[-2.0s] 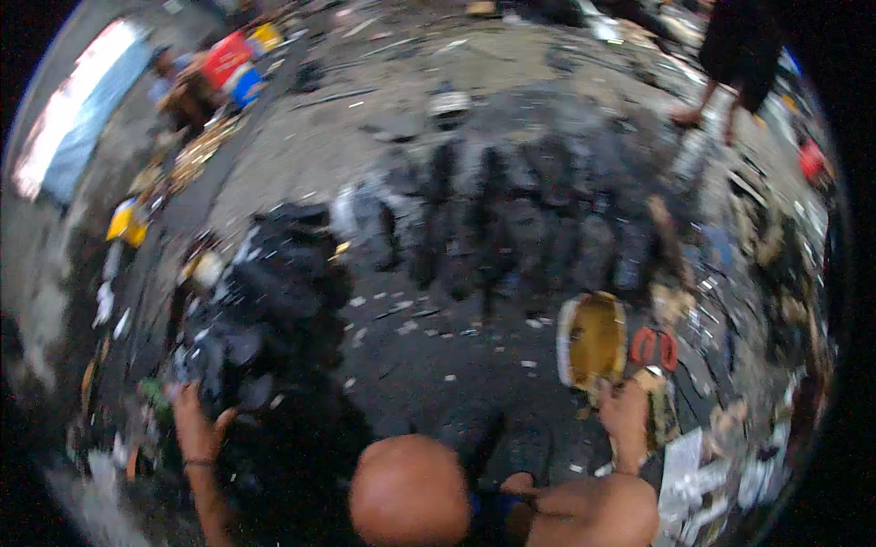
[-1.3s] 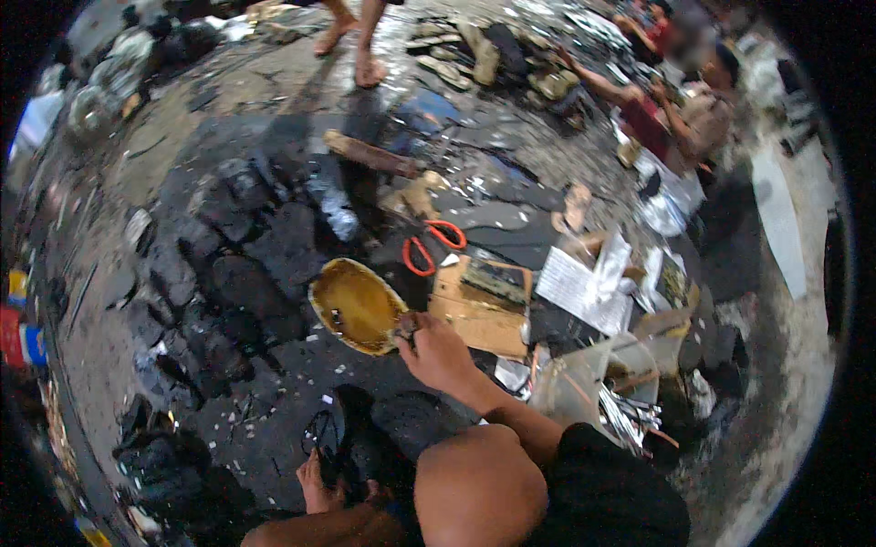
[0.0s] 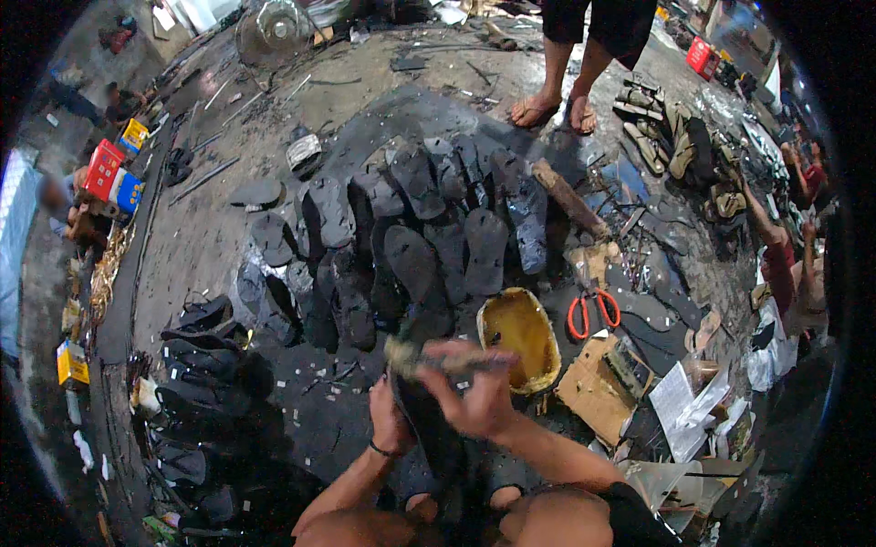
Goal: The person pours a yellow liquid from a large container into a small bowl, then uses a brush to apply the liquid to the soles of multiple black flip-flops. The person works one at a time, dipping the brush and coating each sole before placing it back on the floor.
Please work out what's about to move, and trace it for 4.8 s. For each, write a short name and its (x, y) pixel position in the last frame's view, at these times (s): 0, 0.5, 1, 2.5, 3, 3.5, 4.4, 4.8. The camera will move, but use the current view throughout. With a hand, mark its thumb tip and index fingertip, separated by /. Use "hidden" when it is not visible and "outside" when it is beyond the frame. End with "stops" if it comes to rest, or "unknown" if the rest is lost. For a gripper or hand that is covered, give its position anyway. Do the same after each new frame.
wooden-handled glue brush: (446, 361) (472, 337) (395, 384) (557, 373) (571, 385) (508, 366) (435, 367) (416, 375)
black flip-flop: (430, 417) (399, 418) (371, 327) hidden hidden hidden hidden hidden
black flip-flop: hidden hidden hidden (193, 367) (407, 446) (439, 419) (398, 424) (375, 348)
left hand: (380, 368)/(400, 358) (362, 406)/(404, 403) (345, 348)/(394, 340) (235, 383)/(224, 366) (408, 482)/(389, 451) (425, 386)/(433, 376) (348, 361)/(379, 356) (329, 360)/(372, 342)
right hand: (431, 355)/(440, 341) (475, 332)/(470, 329) (396, 376)/(402, 361) (553, 377)/(575, 376) (551, 396)/(564, 376) (494, 377)/(499, 359) (430, 364)/(425, 353) (407, 388)/(412, 375)

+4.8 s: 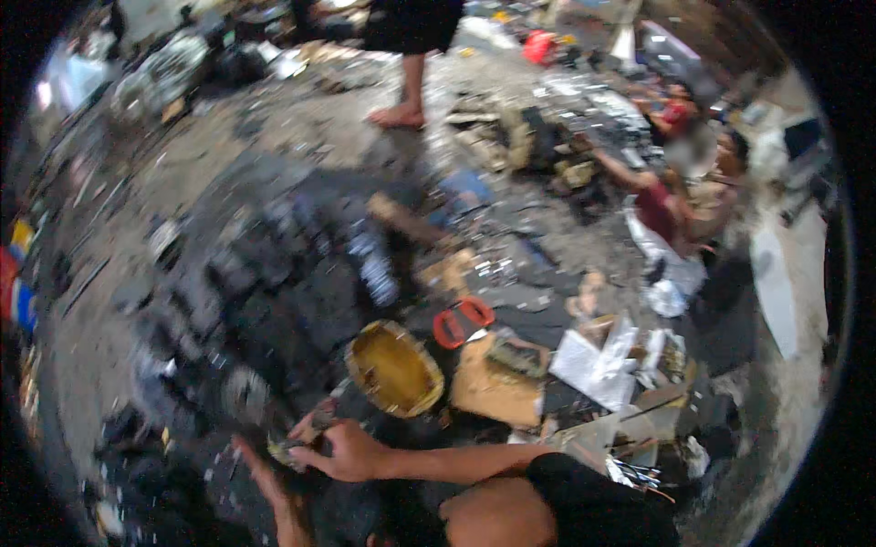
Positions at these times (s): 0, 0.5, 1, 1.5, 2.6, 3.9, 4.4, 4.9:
wooden-handled glue brush: (302, 433) (309, 436) (361, 390) (439, 340) (422, 391) (337, 403) (305, 416) (306, 436)
black flip-flop: (260, 421) (247, 396) (217, 330) hidden hidden hidden hidden hidden
black flip-flop: hidden hidden hidden (126, 481) (359, 484) (324, 492) (250, 403) (242, 417)
left hand: (226, 444)/(257, 416) (219, 425)/(259, 401) (191, 337)/(218, 319) (159, 451)/(168, 452) (378, 469)/(360, 445) (280, 476)/(319, 459) (239, 427)/(276, 412) (227, 431)/(251, 411)
right hand: (299, 448)/(299, 435) (300, 436)/(300, 423) (345, 407)/(346, 395) (418, 359)/(426, 349) (410, 402)/(409, 390) (329, 409)/(325, 401) (293, 421)/(292, 413) (300, 448)/(299, 435)

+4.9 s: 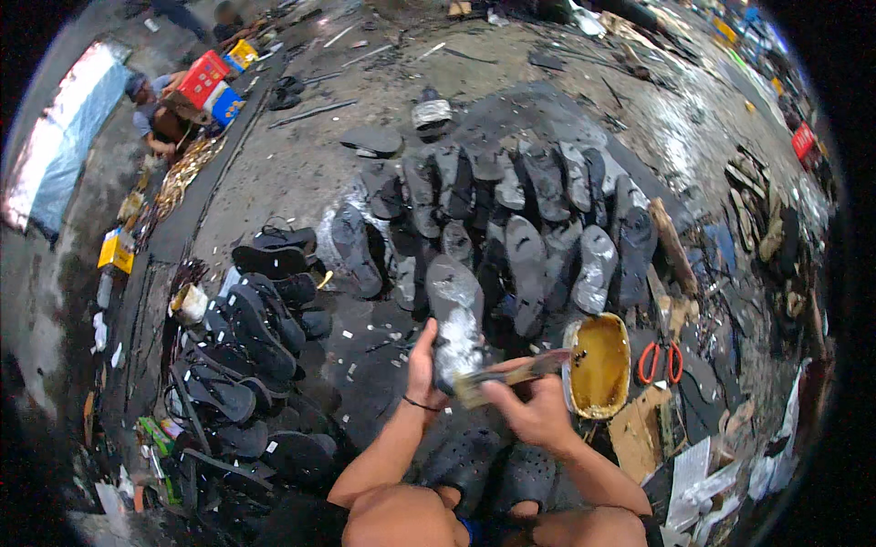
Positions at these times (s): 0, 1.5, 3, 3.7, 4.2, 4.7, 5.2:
wooden-handled glue brush: (509, 376) (608, 428) (546, 361) (537, 365) (517, 385) (627, 374) (614, 421)
black flip-flop: hidden (432, 406) (461, 435) (472, 313) (370, 268) (383, 263) (383, 263)
black flip-flop: hidden hidden hidden hidden (230, 348) (230, 348) (443, 422)
left hand: (425, 317)/(460, 316) (440, 455)/(430, 418) (430, 400)/(480, 411) (426, 316)/(487, 319) (336, 280)/(365, 274) (267, 371)/(242, 346) (431, 471)/(417, 435)
right hand: (497, 382)/(503, 370) (595, 433)/(604, 429) (538, 362)/(533, 356) (521, 368)/(530, 357) (507, 389)/(513, 378) (612, 384)/(623, 376) (595, 434)/(609, 425)

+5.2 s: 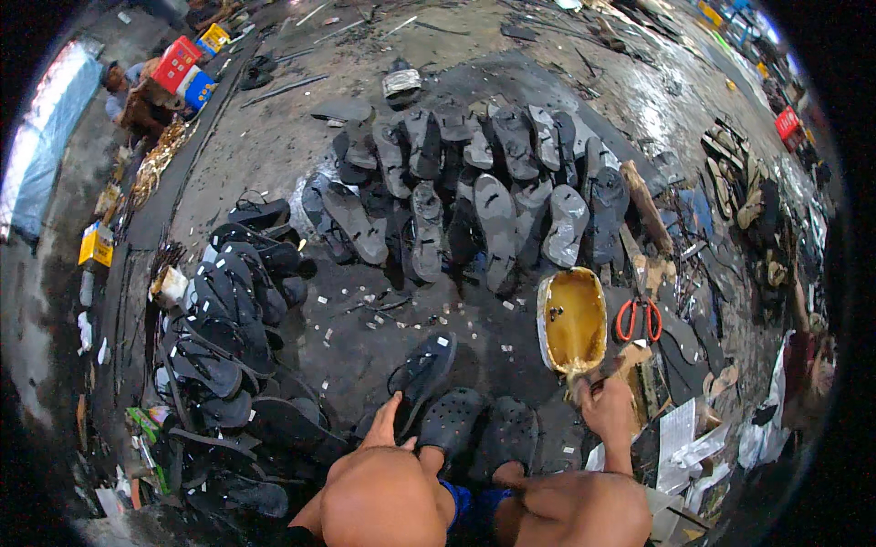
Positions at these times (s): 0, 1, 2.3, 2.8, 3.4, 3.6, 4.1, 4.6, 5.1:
wooden-handled glue brush: (594, 377) (514, 315) (533, 308) (613, 324) (590, 360) (594, 361) (591, 385) (587, 333) (510, 334)
black flip-flop: (419, 377) (477, 345) (440, 276) (536, 203) stops
black flip-flop: hidden hidden hidden hidden hidden (214, 336) (445, 359) (485, 325) (450, 350)
left hand: (411, 433)/(395, 396) (431, 311)/(456, 312) (406, 265)/(460, 278) (455, 320)/(458, 315) (233, 363)/(213, 351) (182, 351)/(170, 334) (434, 410)/(428, 370) (525, 339)/(516, 301) (440, 317)/(471, 315)
right hand: (576, 391)/(590, 382) (498, 314)/(505, 302) (495, 324)/(498, 317) (592, 327)/(602, 320) (578, 366)/(598, 367) (580, 368)/(599, 370) (575, 389)/(582, 390) (569, 337)/(573, 322) (504, 326)/(512, 311)

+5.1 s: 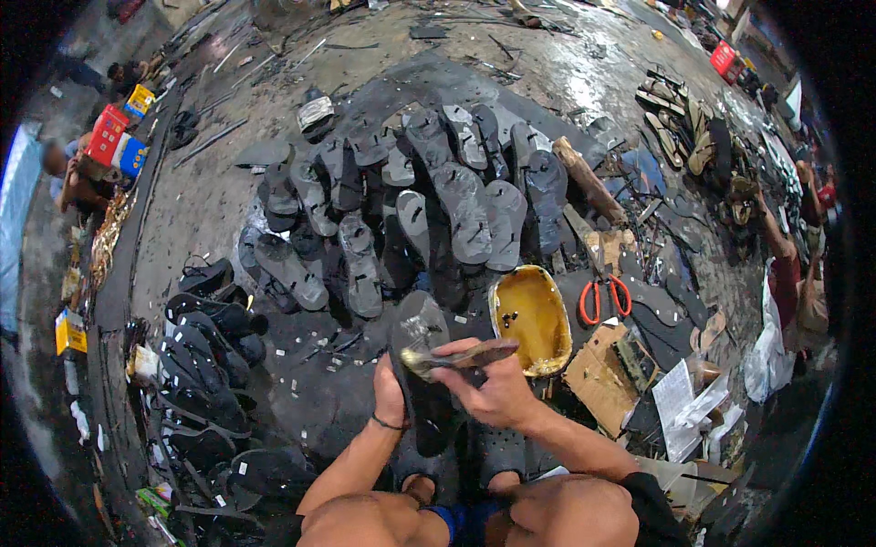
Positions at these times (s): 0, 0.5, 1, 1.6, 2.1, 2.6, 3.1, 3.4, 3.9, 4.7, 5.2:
wooden-handled glue brush: (457, 358) (456, 354) (464, 321) (402, 366) (514, 322) (577, 356) (552, 378) (487, 329) (453, 344) (480, 335) (410, 374)
black flip-flop: (424, 369) (410, 409) (375, 315) (378, 313) (276, 191) stops
black flip-flop: hidden hidden hidden hidden (197, 363) (220, 349) (409, 366) (403, 330) (412, 362) (404, 403) (375, 300)
left hand: (395, 347)/(426, 339) (375, 364)/(413, 362) (333, 326)/(387, 316) (332, 326)/(371, 314) (235, 296)/(226, 292) (245, 395)/(221, 374) (443, 385)/(418, 351) (429, 333)/(397, 308) (385, 349)/(411, 340) (362, 396)/(406, 391) (352, 317)/(406, 315)
right hand: (450, 352)/(455, 335) (466, 341)/(459, 333) (440, 337)/(446, 329) (392, 377)/(394, 359) (501, 330)/(509, 316) (567, 357)/(580, 348) (539, 387)/(546, 376) (471, 342)/(475, 327) (436, 352)/(440, 337) (472, 334)/(467, 327) (414, 361)/(415, 345)

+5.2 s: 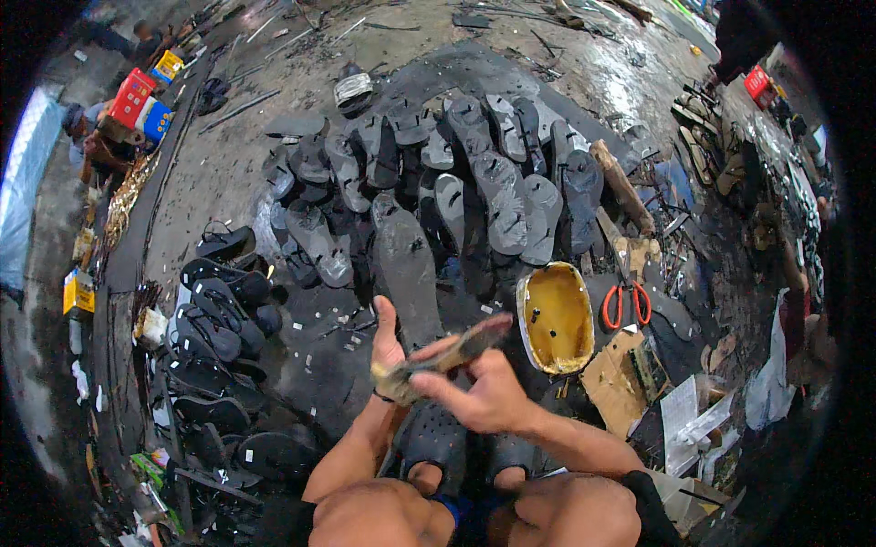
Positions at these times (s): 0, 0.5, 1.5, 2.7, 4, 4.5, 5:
wooden-handled glue brush: (439, 360) (428, 348) (562, 360) (495, 297) (468, 336) (464, 335) (562, 318)
black flip-flop: (407, 280) (393, 287) (252, 208) stops
black flip-flop: hidden hidden (330, 384) (433, 353) (415, 281) (407, 285) (380, 144)
left hand: (381, 296)/(438, 299) (344, 301)/(374, 290) (348, 409)/(337, 386) (405, 330)/(432, 323) (367, 292)/(422, 296) (370, 288)/(416, 283) (330, 207)/(336, 200)
right hand: (445, 346)/(447, 330) (417, 358)/(421, 343) (574, 368)/(591, 370) (462, 323)/(467, 310) (450, 355)/(452, 346) (444, 349)/(449, 342) (537, 326)/(542, 312)

